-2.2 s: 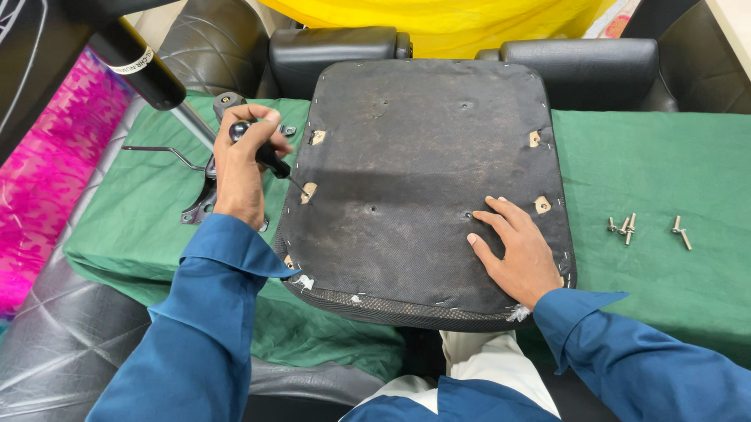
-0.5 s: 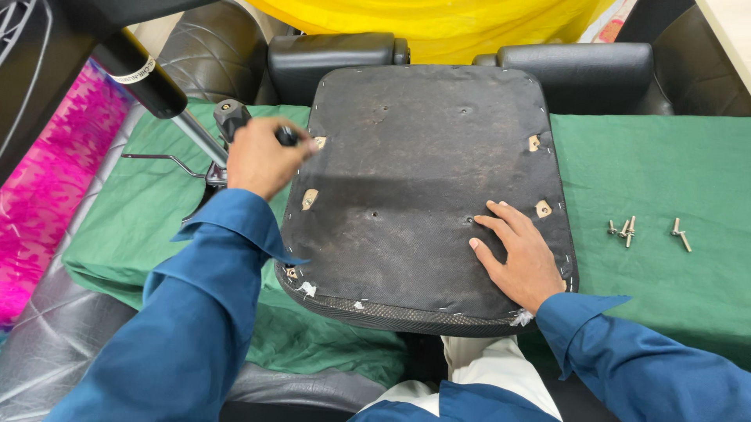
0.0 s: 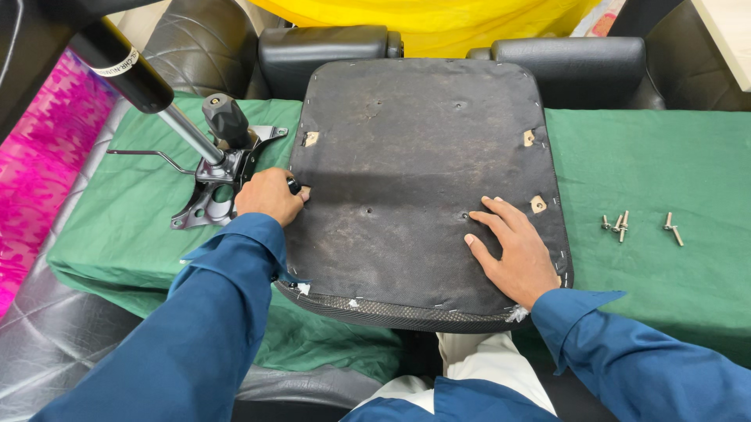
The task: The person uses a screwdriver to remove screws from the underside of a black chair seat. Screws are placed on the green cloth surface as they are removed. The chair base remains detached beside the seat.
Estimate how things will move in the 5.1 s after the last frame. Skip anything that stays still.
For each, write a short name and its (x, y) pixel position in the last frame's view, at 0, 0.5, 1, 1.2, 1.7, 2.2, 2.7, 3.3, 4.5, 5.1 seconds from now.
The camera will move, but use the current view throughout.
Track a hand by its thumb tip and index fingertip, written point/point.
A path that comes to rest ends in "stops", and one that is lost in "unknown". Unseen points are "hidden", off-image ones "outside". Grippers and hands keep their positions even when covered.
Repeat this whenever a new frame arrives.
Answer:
black-handled screwdriver: (293, 186) (294, 186) (293, 181) (285, 184) (317, 190) (384, 210) (359, 211) (354, 210) (247, 111) (253, 104)
silver screw: hidden hidden hidden hidden hidden (443, 213) (588, 204) hidden (580, 197) (580, 197)
left hand: (307, 195)/(293, 186) (308, 193)/(292, 186) (307, 193)/(287, 186) (304, 200)/(285, 202) (355, 191)/(355, 185) (431, 209)/(429, 206) (370, 237)/(349, 193) (369, 237)/(346, 193) (186, 80)/(207, 94) (206, 64)/(219, 79)

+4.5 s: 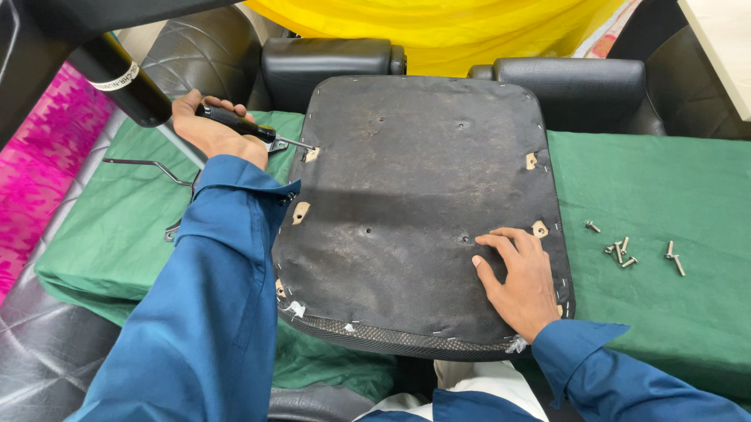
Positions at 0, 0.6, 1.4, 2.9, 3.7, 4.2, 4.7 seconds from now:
black-handled screwdriver: (249, 127) (255, 120) (286, 103) (283, 112) stops
left hand: (187, 94)/(208, 108) (207, 78)/(221, 94) (271, 56)/(279, 68) (279, 70)/(263, 81) (256, 69)/(277, 77) (263, 71)/(267, 76) (258, 70)/(283, 83)

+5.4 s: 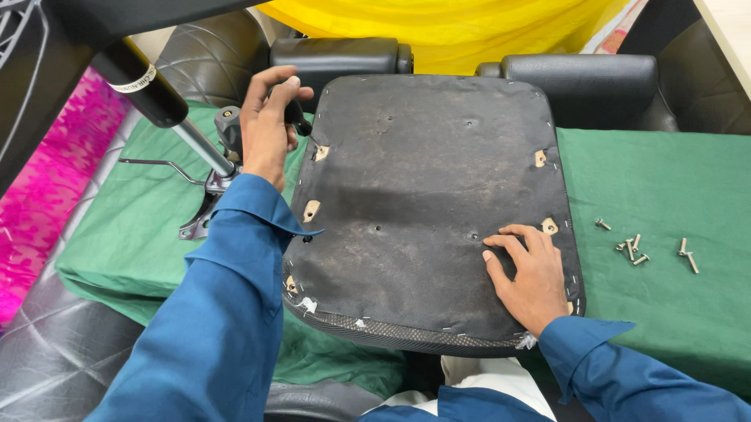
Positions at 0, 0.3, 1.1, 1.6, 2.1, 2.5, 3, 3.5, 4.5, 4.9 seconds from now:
black-handled screwdriver: (296, 115) (296, 110) (298, 113) (299, 113) (303, 112) (313, 111) (292, 112) (299, 113) (297, 110) (299, 107)
left hand: (290, 82)/(292, 81) (273, 77)/(298, 83) (290, 76)/(286, 82) (283, 82)/(288, 76) (296, 77)/(297, 75) (313, 84)/(305, 86) (271, 75)/(283, 77) (290, 81)/(273, 94) (290, 78)/(273, 84) (281, 75)/(291, 71)

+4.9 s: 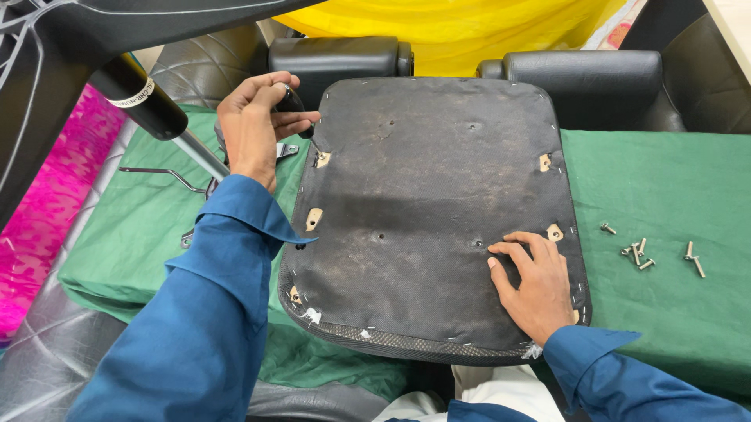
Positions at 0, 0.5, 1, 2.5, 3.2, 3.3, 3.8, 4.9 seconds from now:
left hand: (279, 83)/(289, 79) (290, 80)/(271, 95) (309, 89)/(284, 94) (295, 82)/(287, 93) (312, 81)/(290, 99) (310, 81)/(287, 99) (285, 85)/(287, 79) (291, 88)/(280, 96)

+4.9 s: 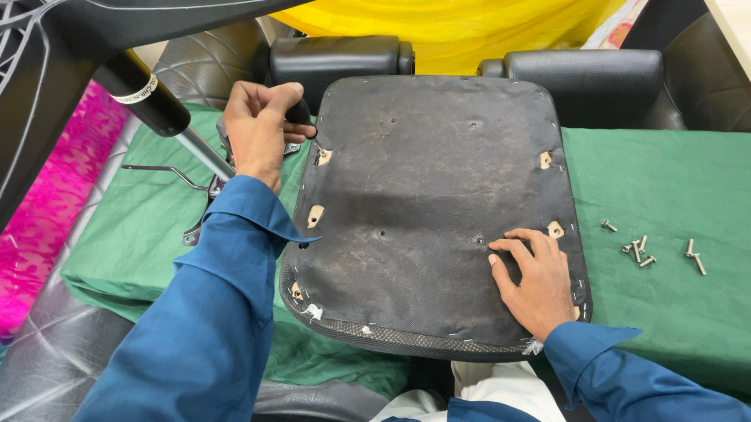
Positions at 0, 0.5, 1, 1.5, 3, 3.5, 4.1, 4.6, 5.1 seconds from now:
black-handled screwdriver: (300, 115) (298, 116) (303, 111) (303, 109) (309, 113) (312, 113) (314, 112) (308, 109) (322, 112)
left hand: (292, 85)/(281, 93) (296, 75)/(273, 97) (289, 78)/(298, 81) (296, 72)/(281, 88) (308, 76)/(287, 88) (325, 79)/(310, 73) (312, 79)/(298, 84) (295, 78)/(296, 79) (328, 83)/(317, 81)

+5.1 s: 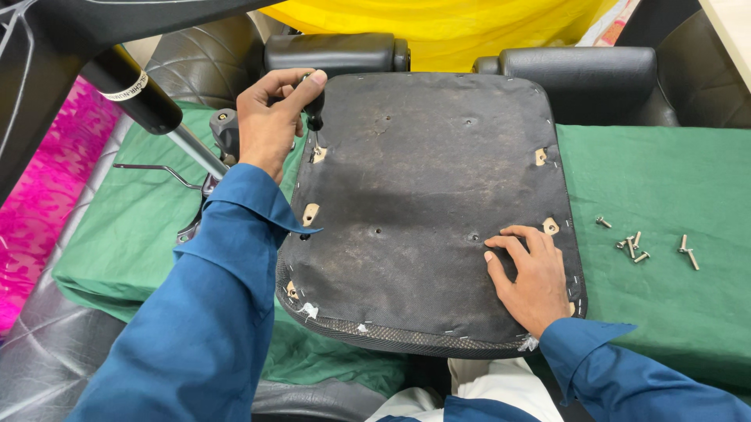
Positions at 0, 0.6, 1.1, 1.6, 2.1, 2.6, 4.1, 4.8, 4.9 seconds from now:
black-handled screwdriver: (315, 110) (291, 114) (281, 109) (288, 112) (316, 140) (320, 143) (315, 141) (322, 141) (324, 142)
left hand: (320, 81)/(309, 78) (296, 69)/(281, 77) (257, 65)/(285, 84) (266, 49)/(261, 77) (323, 151)/(317, 139) (321, 149)/(318, 144) (321, 145)/(307, 148) (327, 151)/(311, 147) (324, 151)/(311, 148)

